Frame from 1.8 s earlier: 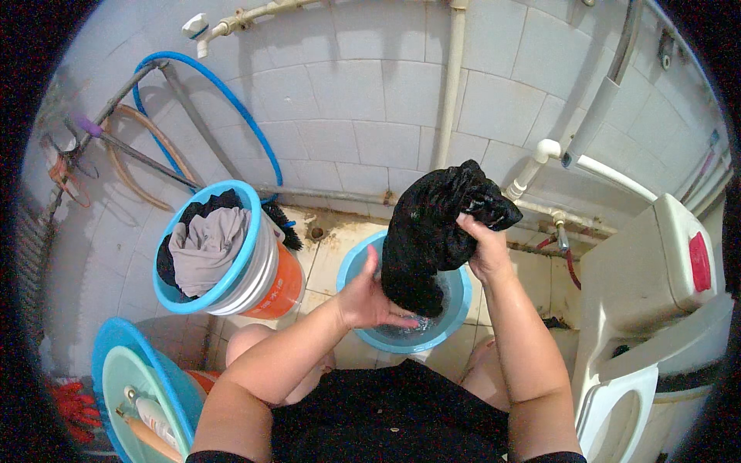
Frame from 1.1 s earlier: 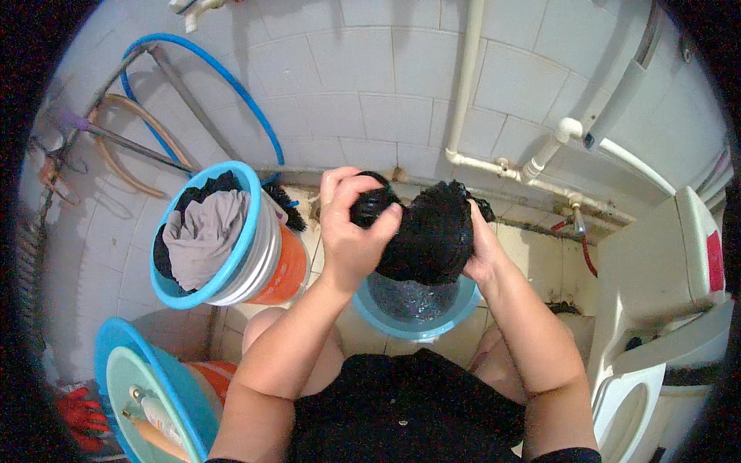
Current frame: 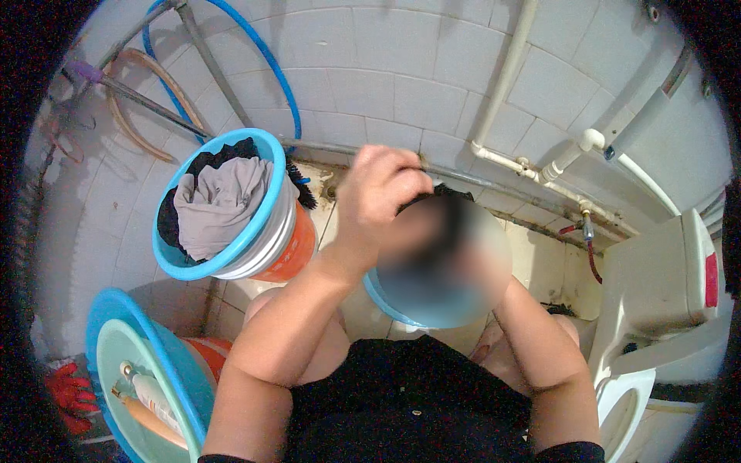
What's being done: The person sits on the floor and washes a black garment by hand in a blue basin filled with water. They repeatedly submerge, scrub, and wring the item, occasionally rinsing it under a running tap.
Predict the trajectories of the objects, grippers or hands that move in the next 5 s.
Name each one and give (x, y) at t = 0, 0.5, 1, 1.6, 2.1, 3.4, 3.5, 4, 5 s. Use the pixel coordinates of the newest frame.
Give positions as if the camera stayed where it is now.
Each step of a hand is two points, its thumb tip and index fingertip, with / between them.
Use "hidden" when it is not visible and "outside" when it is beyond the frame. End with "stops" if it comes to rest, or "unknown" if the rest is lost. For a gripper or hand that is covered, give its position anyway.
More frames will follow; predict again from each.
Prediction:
black garment: (443, 222) (342, 199) (308, 190) (290, 195) (291, 195) (402, 216) (409, 209) (444, 210) (404, 251)
light blue plastic wash basin: (419, 284) (434, 260) (410, 245) (393, 245) (411, 240) (405, 288) stops
left hand: (424, 206)/(422, 189) (342, 148)/(333, 132) (286, 138)/(270, 122) (266, 133)/(249, 124) (266, 135)/(250, 125) (370, 158)/(364, 151) (386, 154)/(382, 156) (423, 238)/(430, 176) (409, 199)/(406, 174)
right hand: (435, 254)/(432, 226) (481, 278)/(478, 284) (466, 243)/(465, 249) (426, 210)/(430, 217) (404, 209)/(428, 216) (418, 252)/(445, 208) (452, 227)/(471, 193) (485, 197)/(480, 165) (565, 9)/(555, 7)

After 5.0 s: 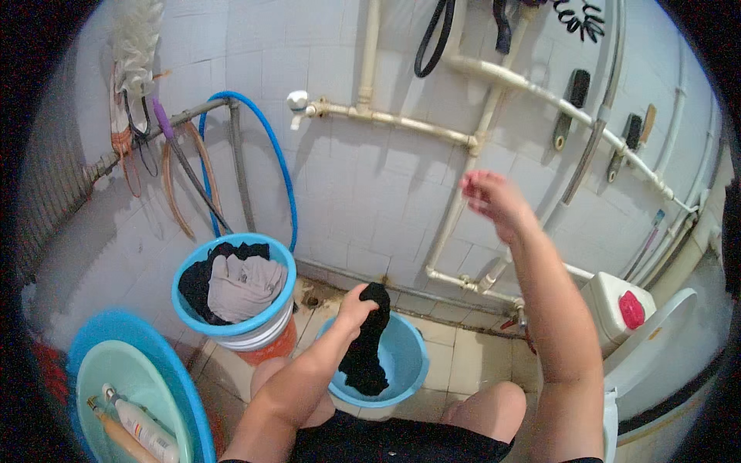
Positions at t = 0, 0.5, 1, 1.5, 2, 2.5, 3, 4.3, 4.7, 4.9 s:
black garment: (368, 341) (377, 334) (392, 321) (399, 327) (373, 340) (391, 324) (418, 300) (407, 314) (409, 316) (413, 318)
light blue plastic wash basin: (382, 361) (382, 361) (382, 361) (382, 361) (367, 361) (397, 351) (423, 342) stops
left hand: (372, 304)/(369, 287) (391, 290)/(391, 272) (401, 279)/(403, 263) (411, 297)/(415, 279) (365, 313)/(368, 296) (389, 300)/(391, 281) (398, 276)/(402, 254) (397, 277)/(407, 276) (397, 271)/(408, 269) (384, 276)/(395, 277)
right hand: (470, 176)/(466, 175) outside/(543, 1) (544, 52)/(522, 56) (414, 329)/(426, 294) (413, 363)/(409, 370) (436, 340)/(440, 336) (441, 317)/(440, 301) (438, 309)/(444, 296) (421, 326)/(421, 323) (443, 305)/(438, 306)

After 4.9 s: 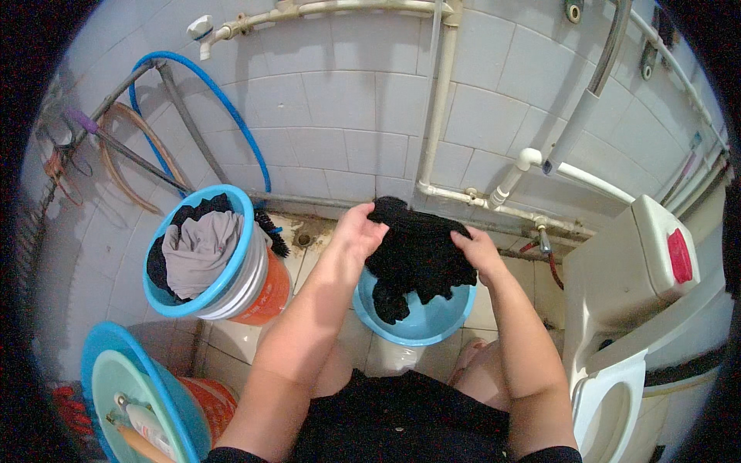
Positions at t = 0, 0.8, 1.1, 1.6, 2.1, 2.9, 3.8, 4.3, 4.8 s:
black garment: (417, 252) (419, 242) (406, 233) (402, 253) (389, 246) (378, 243) (389, 235) (398, 242) (402, 247)
left hand: (375, 202)/(390, 202) (376, 208)/(384, 191) (353, 179)/(367, 173) (397, 202)/(413, 193) (362, 183)/(377, 177) (352, 178)/(368, 175) (324, 173)/(337, 170) (352, 171)/(366, 170) (365, 176)/(369, 166)
right hand: (453, 233)/(447, 235) (476, 214)/(469, 215) (481, 214)/(480, 209) (401, 264)/(417, 230) (407, 259)/(433, 251) (390, 266)/(401, 249) (449, 211)/(446, 208) (434, 223)/(444, 213) (429, 217)/(431, 216)

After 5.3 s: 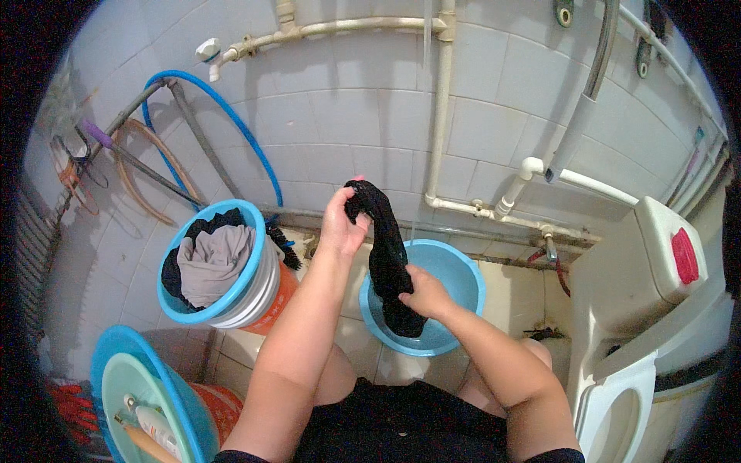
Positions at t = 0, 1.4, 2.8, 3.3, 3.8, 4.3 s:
black garment: (389, 257) (427, 254) (421, 283) (402, 244) (399, 242) (406, 250)
left hand: (352, 188)/(362, 177) (385, 201)/(384, 191) (433, 252)/(430, 239) (366, 186)/(373, 183) (325, 187)/(335, 181) (389, 205)/(394, 184)
right hand: (402, 296)/(406, 270) (482, 219)/(482, 213) (443, 260)/(447, 230) (440, 241)/(444, 233) (461, 251)/(469, 235) (442, 213)/(437, 201)

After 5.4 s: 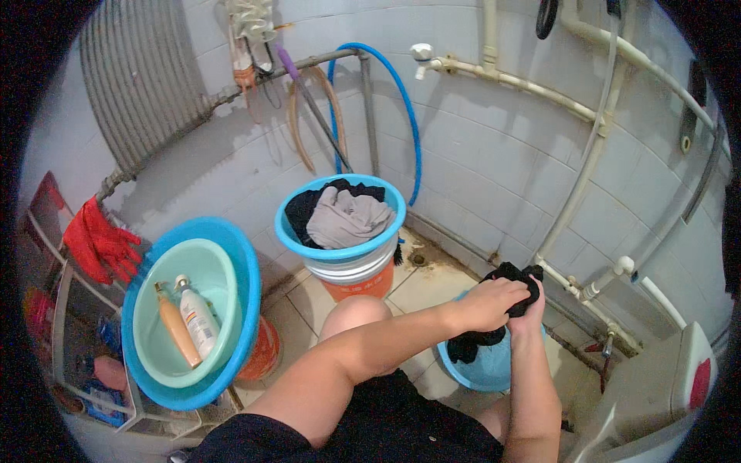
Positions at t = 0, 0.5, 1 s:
black garment: (498, 307) (510, 309) (530, 321)
left hand: (506, 313)/(526, 294) (497, 288)/(505, 305) (533, 270)/(556, 291)
right hand: (534, 275)/(520, 272) (541, 287)/(523, 281) (553, 308)/(539, 301)

